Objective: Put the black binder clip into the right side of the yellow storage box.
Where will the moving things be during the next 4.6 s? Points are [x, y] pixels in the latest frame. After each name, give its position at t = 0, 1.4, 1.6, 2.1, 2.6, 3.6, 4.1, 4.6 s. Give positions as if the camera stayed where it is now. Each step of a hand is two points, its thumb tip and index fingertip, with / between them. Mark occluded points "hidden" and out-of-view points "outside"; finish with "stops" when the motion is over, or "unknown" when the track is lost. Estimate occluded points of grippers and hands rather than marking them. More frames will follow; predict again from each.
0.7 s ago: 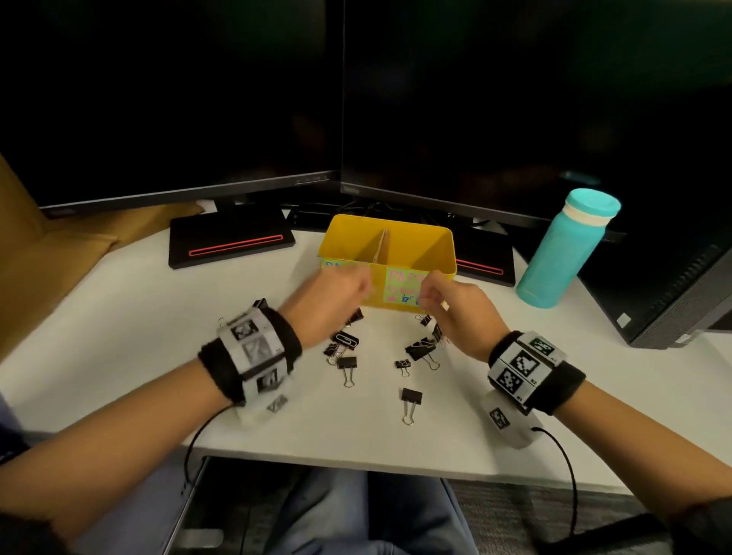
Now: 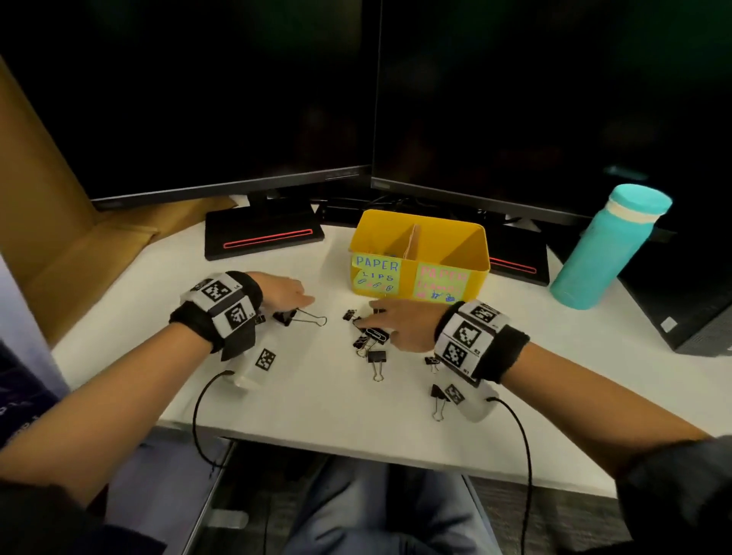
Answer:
large black binder clip: [286, 317] [368, 322] [374, 298] [457, 229] hidden hidden hidden hidden
bunch of black binder clips: hidden [453, 327] [482, 270] hidden hidden hidden hidden hidden
small black binder clip: hidden hidden hidden hidden hidden [424, 331] [424, 331] [427, 346]
left hand: [314, 296]/[298, 299] [365, 335]/[364, 323] [369, 310]/[368, 299] [445, 233]/[439, 220] [420, 371]/[386, 333] [404, 349]/[396, 353] [414, 335]/[415, 338] [361, 320]/[374, 302]
right hand: [395, 331]/[359, 320] [454, 339]/[457, 319] [466, 283]/[474, 263] [506, 237]/[495, 234] [417, 361]/[412, 327] [442, 259]/[447, 242] [437, 363]/[422, 324] [420, 366]/[421, 349]

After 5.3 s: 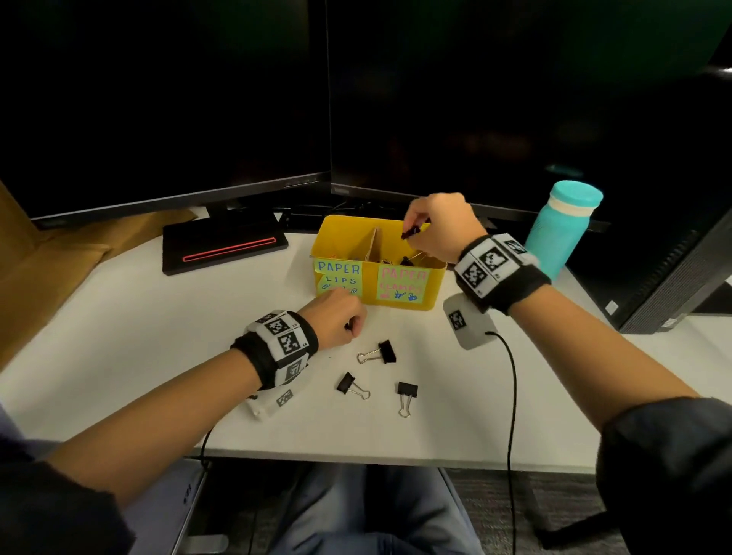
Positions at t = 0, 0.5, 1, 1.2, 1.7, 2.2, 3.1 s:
black binder clip: [347, 383] [347, 383] [347, 383] [347, 383] [347, 383] [358, 370] [371, 300]
black binder clip: [407, 391] [407, 391] [399, 365] [415, 357] [431, 246] hidden hidden
black binder clip: [385, 351] [385, 351] [399, 352] [416, 348] [439, 235] hidden hidden
left hand: [348, 328]/[355, 335] [381, 259]/[387, 247] [344, 388]/[352, 340] [342, 371]/[344, 359] [372, 253]/[380, 247] [321, 289]/[337, 270] [295, 358]/[296, 362]
right hand: [410, 235]/[405, 230] [404, 407]/[376, 367] [406, 380]/[398, 362] [420, 371]/[415, 355] [424, 266]/[428, 245] [386, 383]/[350, 375] [382, 306]/[383, 289]

